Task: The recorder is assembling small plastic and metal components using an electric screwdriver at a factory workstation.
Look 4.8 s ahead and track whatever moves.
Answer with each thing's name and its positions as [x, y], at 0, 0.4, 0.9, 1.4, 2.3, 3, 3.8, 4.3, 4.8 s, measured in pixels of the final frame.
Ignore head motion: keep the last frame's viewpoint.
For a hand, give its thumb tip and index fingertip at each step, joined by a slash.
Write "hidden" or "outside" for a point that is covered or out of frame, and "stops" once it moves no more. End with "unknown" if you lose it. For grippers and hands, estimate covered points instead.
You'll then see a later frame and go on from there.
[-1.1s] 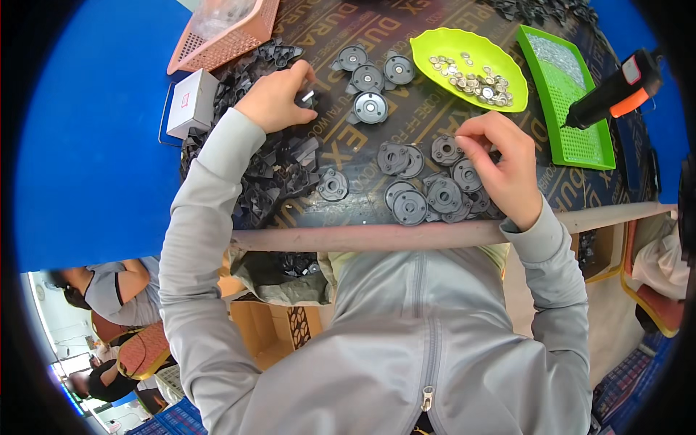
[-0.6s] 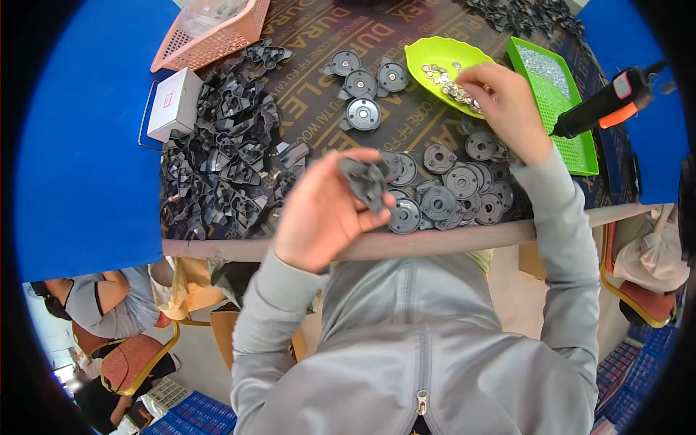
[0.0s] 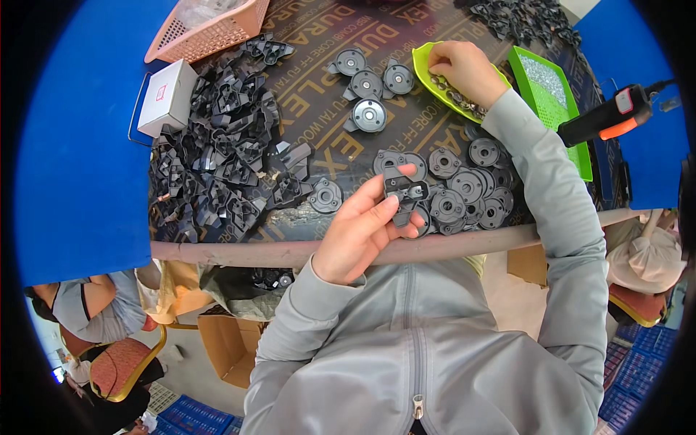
black plastic housing: [403, 194] [402, 195] [405, 197] [412, 199] [411, 205] [396, 211] [412, 192] [406, 189] hidden
small silver metal washer: hidden hidden hidden hidden [417, 203] [399, 209] hidden hidden hidden
round dark gray disc with center hole: [388, 164] [388, 164] [388, 164] [388, 164] [388, 164] [416, 166] [431, 188] [422, 192] [313, 113]
left hand: [396, 196]/[410, 171] [384, 192]/[409, 169] [385, 193]/[410, 169] [395, 196]/[417, 176] [397, 202]/[420, 186] [382, 212]/[403, 190] [397, 192]/[414, 170] [399, 195]/[416, 175] [310, 122]/[308, 99]
right hand: [438, 68]/[436, 62] [439, 69]/[440, 63] [437, 72]/[439, 65] [442, 174]/[435, 166] [435, 218]/[430, 204] [427, 159]/[423, 141] [447, 211]/[447, 205] [438, 216]/[434, 206] [438, 220]/[431, 213]

